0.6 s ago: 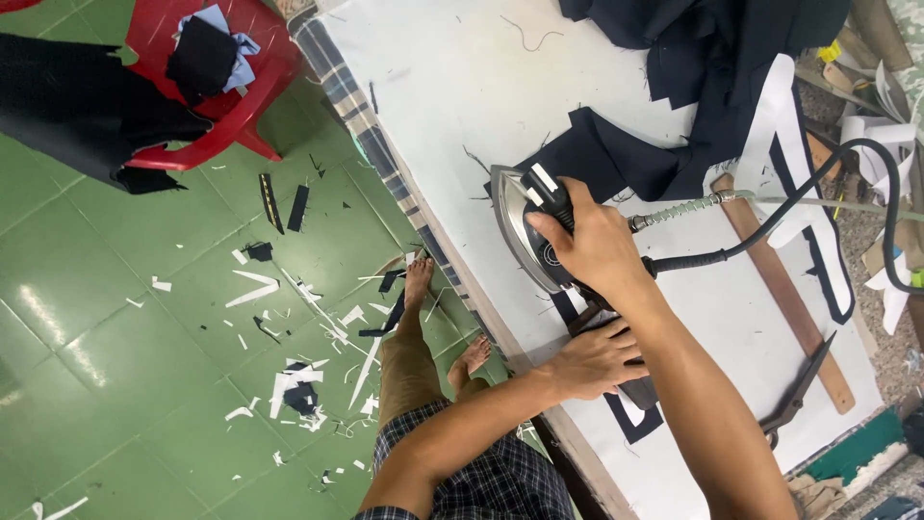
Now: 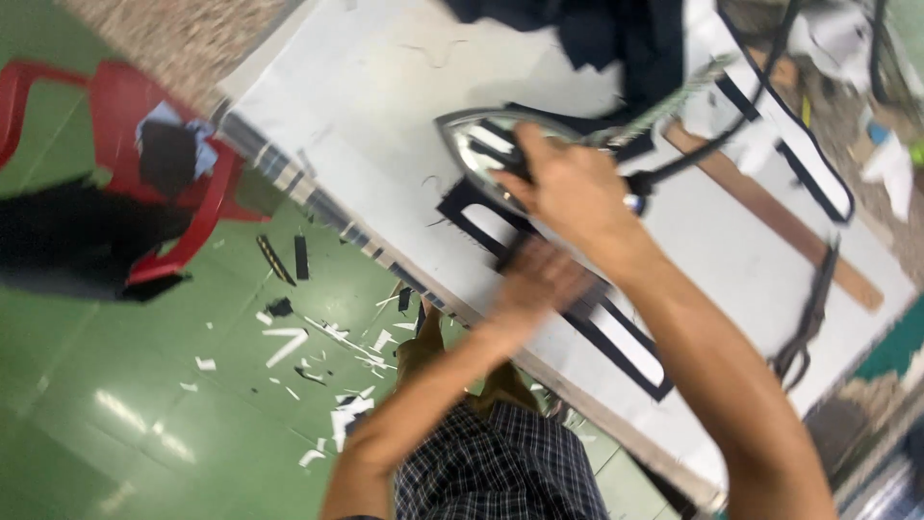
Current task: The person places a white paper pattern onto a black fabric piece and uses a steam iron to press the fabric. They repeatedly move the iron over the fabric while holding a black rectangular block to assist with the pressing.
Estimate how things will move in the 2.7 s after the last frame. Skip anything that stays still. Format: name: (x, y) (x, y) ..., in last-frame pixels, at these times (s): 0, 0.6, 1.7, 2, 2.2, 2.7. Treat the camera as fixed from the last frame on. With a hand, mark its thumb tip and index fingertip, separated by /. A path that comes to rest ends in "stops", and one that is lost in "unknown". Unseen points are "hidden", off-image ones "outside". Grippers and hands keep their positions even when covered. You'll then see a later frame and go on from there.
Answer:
steam iron: (523, 166) (621, 337) (843, 468) stops
black rectangular block: (553, 277) (464, 217) (669, 338) (628, 264) (654, 235) (679, 219)
left hand: (563, 288)/(572, 284) (462, 250)/(506, 210) (657, 368)/(698, 339) (621, 295)/(658, 256) (645, 264)/(688, 230) (707, 149)/(694, 139)
right hand: (500, 182)/(522, 143) (604, 343)/(624, 316) (872, 449)/(905, 472) (695, 362)/(718, 345) (665, 337)/(697, 317) (658, 398)/(691, 401)

